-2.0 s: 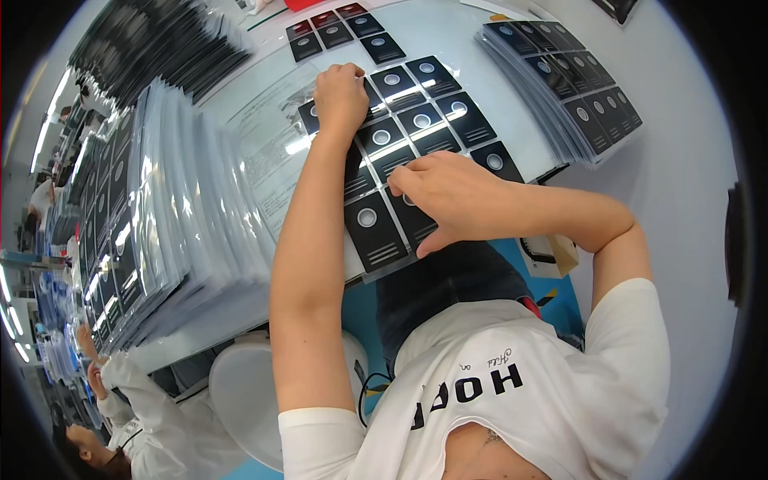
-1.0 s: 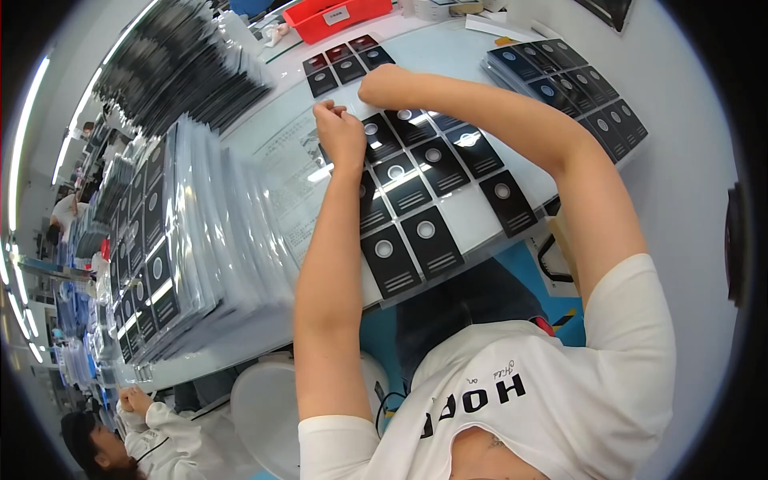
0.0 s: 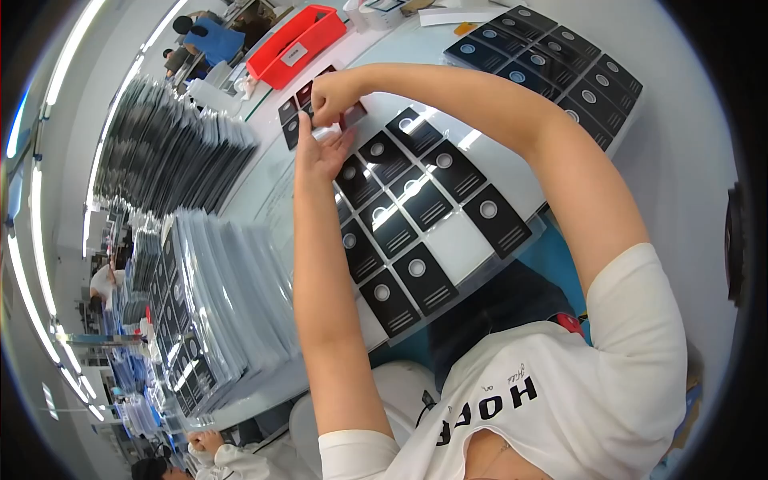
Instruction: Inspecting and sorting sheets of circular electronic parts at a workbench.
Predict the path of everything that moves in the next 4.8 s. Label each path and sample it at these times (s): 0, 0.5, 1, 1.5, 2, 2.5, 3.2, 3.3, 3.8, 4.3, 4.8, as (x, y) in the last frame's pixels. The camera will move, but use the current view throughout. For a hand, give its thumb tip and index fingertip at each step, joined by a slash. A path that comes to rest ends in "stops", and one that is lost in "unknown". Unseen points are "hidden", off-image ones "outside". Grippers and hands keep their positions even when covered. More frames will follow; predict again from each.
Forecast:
clear sheet of twelve black panels: (406, 214) (406, 214) (406, 214) (407, 227) (401, 235) (396, 243) (393, 246) (393, 246) (412, 218) (407, 219) (416, 224)
single black panel with round window: (353, 115) (349, 104) (397, 166) (459, 264) (454, 262) (453, 261) (462, 254) stops
left hand: (315, 110)/(340, 121) (327, 111)/(325, 103) (329, 94)/(350, 107) (392, 202)/(386, 185) (390, 216)/(384, 196) (389, 216)/(382, 198) (387, 215)/(381, 196) (388, 217)/(382, 197) (332, 209)/(331, 196) (298, 218)/(292, 204) (426, 197)/(386, 165)
right hand: (327, 118)/(340, 108) (350, 118)/(331, 90) (317, 52)/(331, 40) (476, 289)/(435, 242) (463, 295)/(421, 252) (460, 296)/(416, 254) (460, 311)/(423, 266) (434, 269)/(418, 240) (414, 106)/(418, 98) (410, 113)/(420, 108) (419, 113)/(431, 118)

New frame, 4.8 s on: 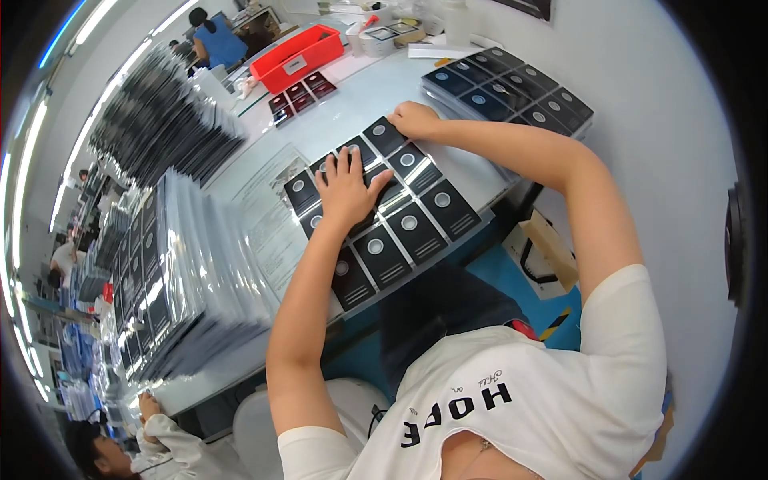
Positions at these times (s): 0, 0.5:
left hand: (390, 175)/(360, 149) (329, 149)/(320, 144)

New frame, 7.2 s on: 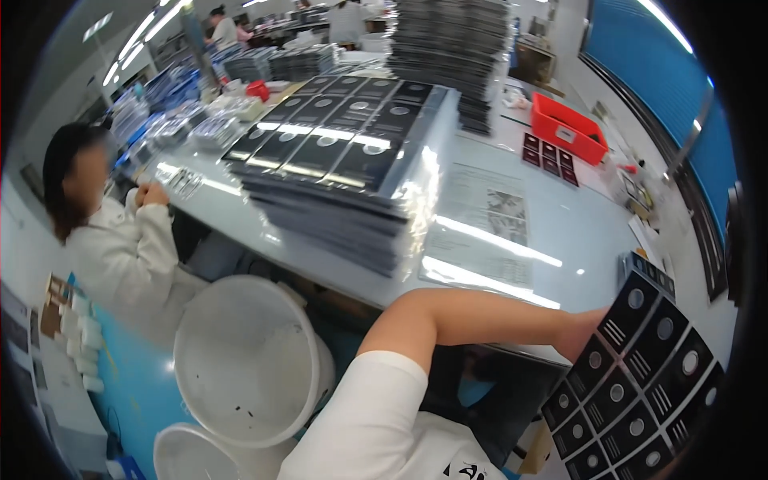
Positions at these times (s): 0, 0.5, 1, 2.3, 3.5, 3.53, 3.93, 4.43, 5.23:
clear sheet of twelve black panels: (636, 390) (625, 379) (646, 348) (564, 288) (574, 260) stops
translucent white plastic bucket: (248, 360) (248, 360) (248, 360) (248, 360) (248, 360) (248, 360) (248, 360) (243, 365) (212, 368)
left hand: (636, 303)/(645, 348) (621, 346)/(616, 385) (617, 320)/(617, 335) (559, 283)/(542, 270) (491, 355)/(497, 334) (502, 359)/(506, 338) (491, 393)/(490, 376) (403, 383)/(392, 360) outside

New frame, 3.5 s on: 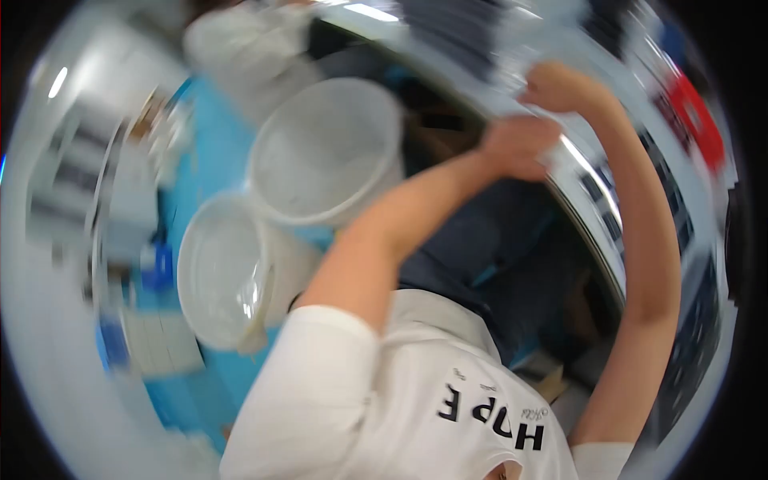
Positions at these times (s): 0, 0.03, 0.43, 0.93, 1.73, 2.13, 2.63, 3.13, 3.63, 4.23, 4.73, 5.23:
translucent white plastic bucket: (326, 152) (326, 152) (326, 152) (318, 160) (291, 141) stops
left hand: (538, 149)/(546, 124) (547, 156)/(554, 130) (525, 173)/(528, 147) (444, 93)/(443, 82) (242, 278)/(254, 291) (133, 430)/(148, 431) (132, 426)/(143, 433) (108, 372)/(112, 380) (101, 285)/(104, 296) (110, 157)/(111, 166) (147, 92)/(149, 96) (186, 27)/(189, 28)
right hand: (518, 89)/(539, 86) (499, 90)/(518, 83) (268, 185)/(272, 170) (304, 197)/(321, 188) (246, 220)/(261, 217) (189, 363)/(196, 362) (108, 405)/(116, 399) (88, 344)/(93, 341) (86, 272)/(90, 269) (107, 158)/(111, 158) (140, 86)/(144, 87) (177, 19)/(181, 20)

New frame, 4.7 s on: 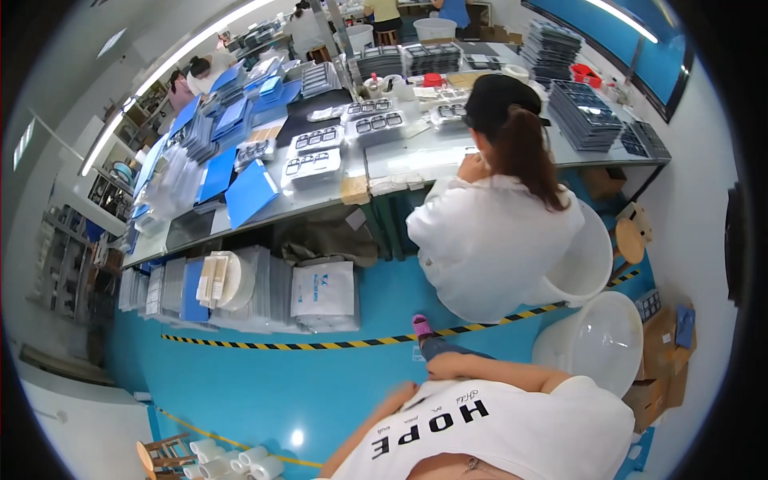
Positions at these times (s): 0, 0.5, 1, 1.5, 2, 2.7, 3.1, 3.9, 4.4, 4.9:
stack of sheets with six black window frames: (379, 64) (379, 64) (379, 64) (379, 64) (379, 64) (364, 63) (361, 63) stops
left hand: (422, 385)/(416, 390) (360, 252)/(357, 255) (317, 162)/(319, 163) (308, 93)/(309, 95) (321, 56)/(322, 55) (343, 48)/(345, 56) (337, 52)/(332, 53) (318, 57)/(321, 58) (351, 59)/(358, 62) (344, 66)/(353, 68)
right hand: (430, 382)/(435, 375) (352, 238)/(356, 240) (316, 156)/(321, 162) (351, 67)/(350, 72) (388, 43)/(388, 56) (381, 40)/(384, 54) (383, 41)/(378, 53) (367, 40)/(369, 46) (362, 36)/(363, 42) (372, 41)/(372, 51)

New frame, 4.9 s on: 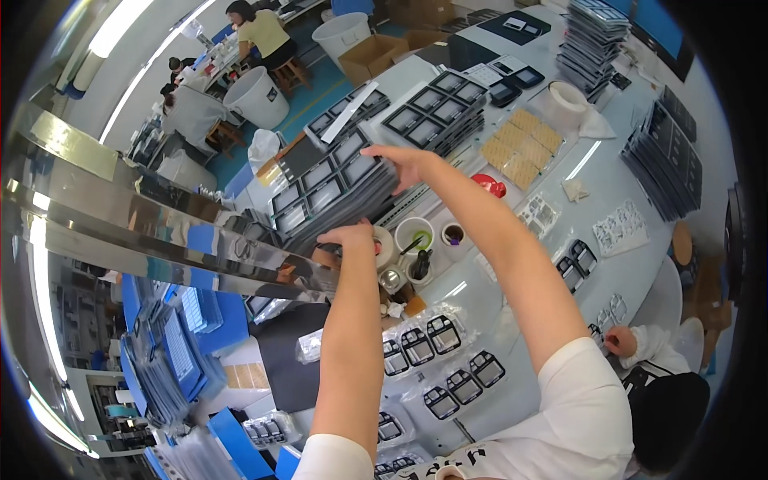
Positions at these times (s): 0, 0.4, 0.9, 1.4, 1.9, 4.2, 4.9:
stack of sheets with six black window frames: (330, 192) (348, 179) (463, 208) outside hidden hidden (704, 263)
left hand: (319, 236)/(336, 220) (322, 226)/(337, 200) (395, 212)/(426, 195) outside outside unknown
right hand: (366, 156)/(367, 170) (391, 171)/(394, 152) (543, 326)/(571, 256) unknown

